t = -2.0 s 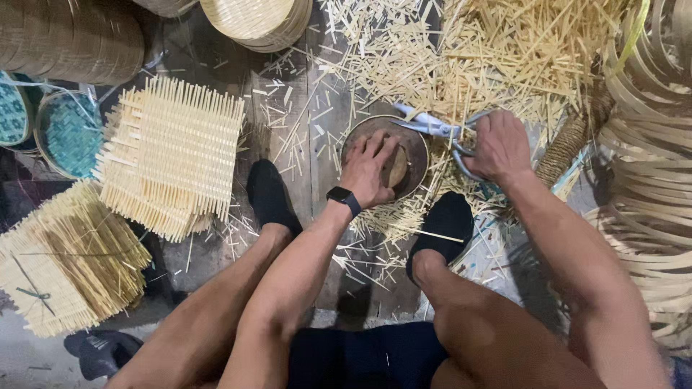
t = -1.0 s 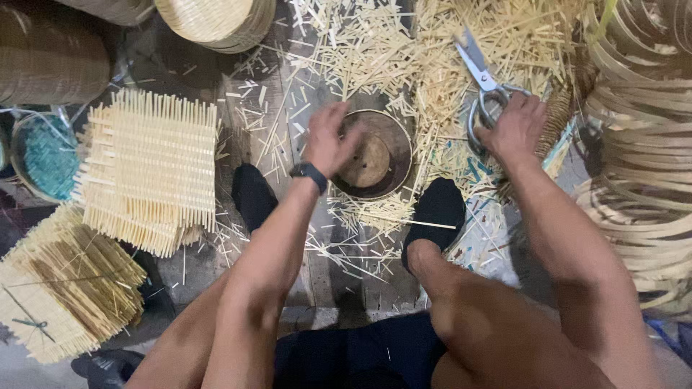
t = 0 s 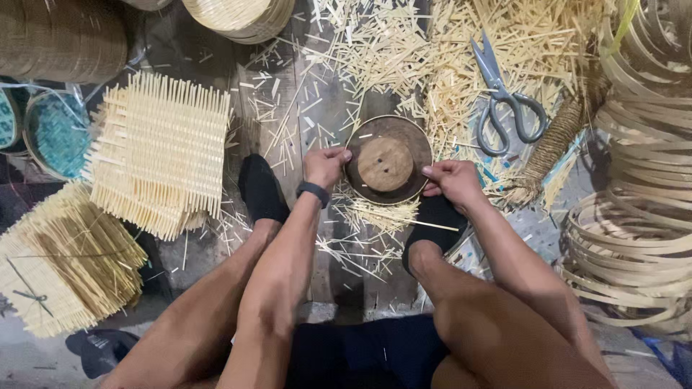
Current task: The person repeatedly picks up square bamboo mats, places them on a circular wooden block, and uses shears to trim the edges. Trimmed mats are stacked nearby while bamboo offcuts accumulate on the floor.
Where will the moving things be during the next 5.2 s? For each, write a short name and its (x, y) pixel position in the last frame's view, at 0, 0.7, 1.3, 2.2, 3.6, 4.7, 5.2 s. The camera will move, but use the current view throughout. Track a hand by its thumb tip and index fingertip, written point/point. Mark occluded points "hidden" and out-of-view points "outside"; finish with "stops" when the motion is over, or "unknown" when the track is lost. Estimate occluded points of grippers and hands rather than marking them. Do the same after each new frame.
round wooden block: (387, 160) (383, 146) (442, 157) (487, 141) (367, 148) hidden hidden
round woven bamboo tray: (387, 160) (383, 146) (360, 146) outside outside stops
woven bamboo mat: (174, 144) (174, 144) (174, 144) (174, 144) (156, 145) (379, 145) (376, 156)
left hand: (348, 154)/(344, 150) (360, 175)/(363, 182) (320, 120)/(329, 132) (257, 52)/(267, 33) (230, 136)/(196, 130) (340, 150)/(335, 143) (332, 156)/(317, 141)
right hand: (425, 168)/(424, 173) (418, 166)/(433, 155) (459, 162)/(458, 117) (464, 159)/(504, 109) (409, 149)/(408, 153) (429, 147)/(431, 137) outside

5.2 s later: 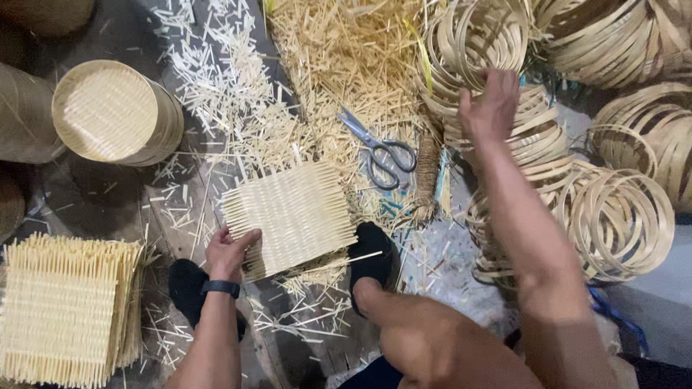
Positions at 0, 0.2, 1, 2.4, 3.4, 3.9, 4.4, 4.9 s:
thin bamboo hoop: hidden (506, 39) (502, 77) (319, 321) (287, 267) (287, 219) (293, 213) (300, 208)
left hand: (254, 233)/(237, 226) (238, 230)/(208, 227) (215, 217)/(192, 207) (233, 220)/(285, 262) (218, 217)/(215, 239) (239, 224)/(235, 218) (256, 226)/(248, 223) (264, 223)/(257, 220)
right hand: (461, 89)/(479, 73) (473, 75)/(481, 72) (486, 109)/(490, 104) (279, 278)/(276, 273) (294, 203)/(323, 222) (323, 194)/(328, 190) (328, 198)/(333, 190) (333, 192)/(336, 184)

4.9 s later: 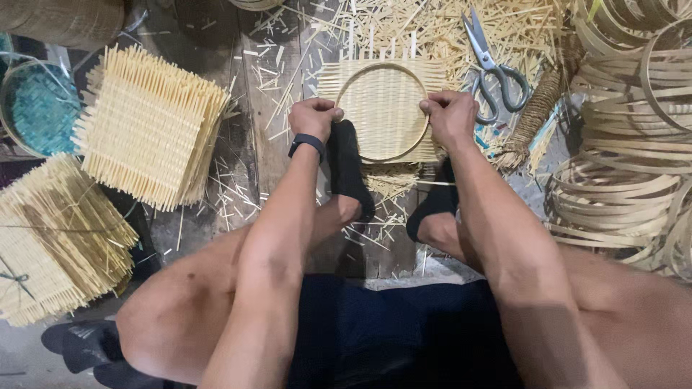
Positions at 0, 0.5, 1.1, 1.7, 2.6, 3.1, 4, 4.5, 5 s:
metal shears: (489, 66) (489, 66) (489, 66) (489, 66) (472, 95) (423, 115) (443, 99) (431, 90) (431, 93)
round wooden block: hidden hidden hidden hidden (364, 105) (370, 107) (378, 111) (374, 108) (376, 120)
woven bamboo mat: (382, 110) (382, 110) (392, 95) (379, 104) (368, 98) (370, 103) (379, 110) (375, 106) (376, 116)
left hand: (338, 114)/(332, 108) (338, 113)/(331, 107) (379, 61)/(382, 59) (379, 65)/(372, 57) (389, 121)/(356, 70) (381, 136)/(375, 77) (372, 148)/(391, 91) (388, 141)/(367, 85) (365, 147)/(391, 97)
right hand: (425, 105)/(431, 98) (415, 115)/(427, 103) (369, 141)/(371, 96) (434, 20)/(422, 22) (466, 129)/(475, 113) (407, 141)/(417, 150) (446, 112)/(463, 99) (439, 110)/(461, 89) (445, 105)/(459, 90)

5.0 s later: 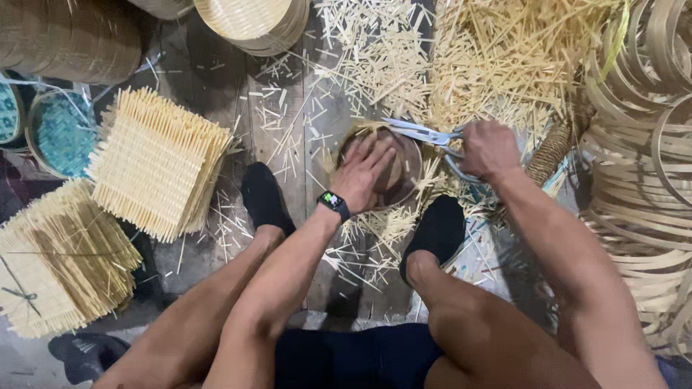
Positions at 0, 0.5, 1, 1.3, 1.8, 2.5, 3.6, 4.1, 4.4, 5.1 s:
metal shears: (442, 139) (451, 141) (433, 138) (442, 140) (442, 140) (488, 121) stops
round wooden block: (381, 166) (380, 162) (385, 163) (380, 162) (386, 165) (391, 176) (391, 163) (405, 153) (453, 154) (486, 157)
woven bamboo mat: (379, 164) (381, 160) (385, 161) hidden hidden hidden hidden (400, 148) (366, 157) outside
thin bamboo hoop: hidden hidden hidden hidden hidden (392, 173) (391, 163) (400, 148) (366, 157) outside
left hand: (370, 191)/(395, 147) (386, 191)/(378, 137) (401, 188)/(376, 134) (395, 191)/(389, 135) (394, 198)/(407, 144) (379, 136)/(375, 132) (364, 187)/(369, 187) (380, 157)/(377, 139) (332, 130)/(332, 130) (274, 57)/(288, 38)
right hand: (457, 151)/(474, 137) (454, 155)/(478, 140) (448, 157)/(472, 138) (450, 156)/(474, 139) (453, 157)/(473, 138) (423, 160)/(429, 160) (420, 190)/(422, 192) (391, 177)/(424, 144) (466, 168)/(474, 137) (464, 170)/(501, 129)

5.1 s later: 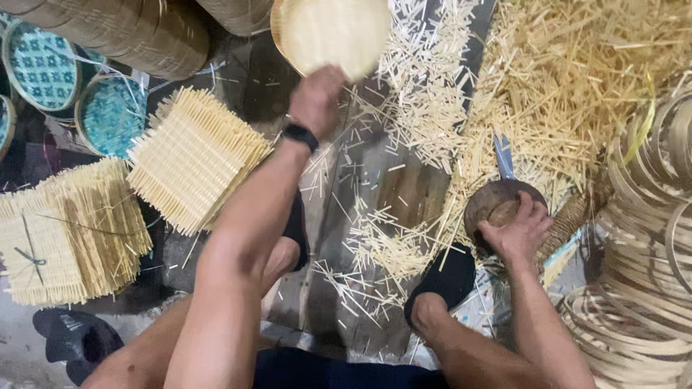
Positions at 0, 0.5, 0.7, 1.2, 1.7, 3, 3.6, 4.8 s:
round wooden block: (505, 216) (505, 212) (497, 211) (396, 194) (401, 194) hidden hidden hidden
woven bamboo mat: (336, 28) (316, 19) (312, 32) stops
woven bamboo mat: (195, 160) (195, 160) (195, 160) (195, 160) (185, 167) (399, 198) stops
thin bamboo hoop: (336, 28) (316, 19) (312, 32) stops
thin bamboo hoop: hidden hidden hidden hidden hidden outside (419, 261) (383, 274)
left hand: (326, 94)/(342, 81) (318, 71)/(329, 59) (337, 85)/(339, 58) (313, 171)/(306, 158) (195, 156)/(193, 160) (331, 177)/(308, 163) (359, 171)/(383, 175) (370, 208)/(375, 223)
right hand: (482, 224)/(523, 193) (483, 224)/(522, 191) (490, 218)/(527, 196) (431, 208)/(426, 208) (450, 220)/(443, 221) (660, 239)/outside (491, 286)/(492, 245) (412, 204)/(424, 230)

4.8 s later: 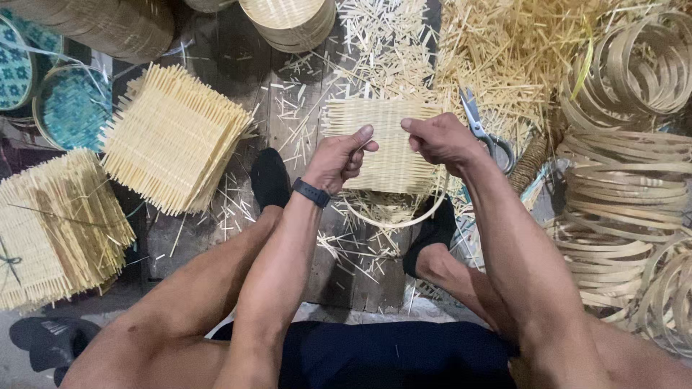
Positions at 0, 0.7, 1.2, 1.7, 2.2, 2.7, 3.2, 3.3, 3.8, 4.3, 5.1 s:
metal shears: (479, 132) (479, 132) (479, 132) (479, 132) (479, 132) (479, 132) (479, 132) (479, 132) (479, 132) (479, 132) (462, 146)
woven bamboo mat: (386, 146) (386, 146) (386, 146) (386, 146) (386, 146) (386, 146) (384, 131) (383, 132) (372, 148) (380, 145) (367, 155)
thin bamboo hoop: (391, 178) (385, 145) (381, 144) (377, 142) (385, 145) (382, 148) (381, 140) (381, 141) (373, 151) (380, 147) hidden
left hand: (367, 134)/(371, 152) (343, 133)/(339, 128) (340, 135)/(337, 131) (340, 132)/(334, 131) (347, 132)/(343, 132) (344, 137)/(342, 132) (379, 105)/(380, 104) (379, 104)/(380, 103) (380, 104)/(382, 106) (387, 119)/(375, 108) (387, 172)/(355, 131)
right hand: (405, 125)/(418, 147) (425, 140)/(429, 138) (423, 141)/(427, 137) (415, 138)/(421, 134) (422, 145)/(428, 140) (413, 146)/(424, 139) (357, 180)/(362, 144) (367, 171)/(362, 145) (383, 101)/(393, 108) (441, 98)/(444, 99) (457, 181)/(475, 167)

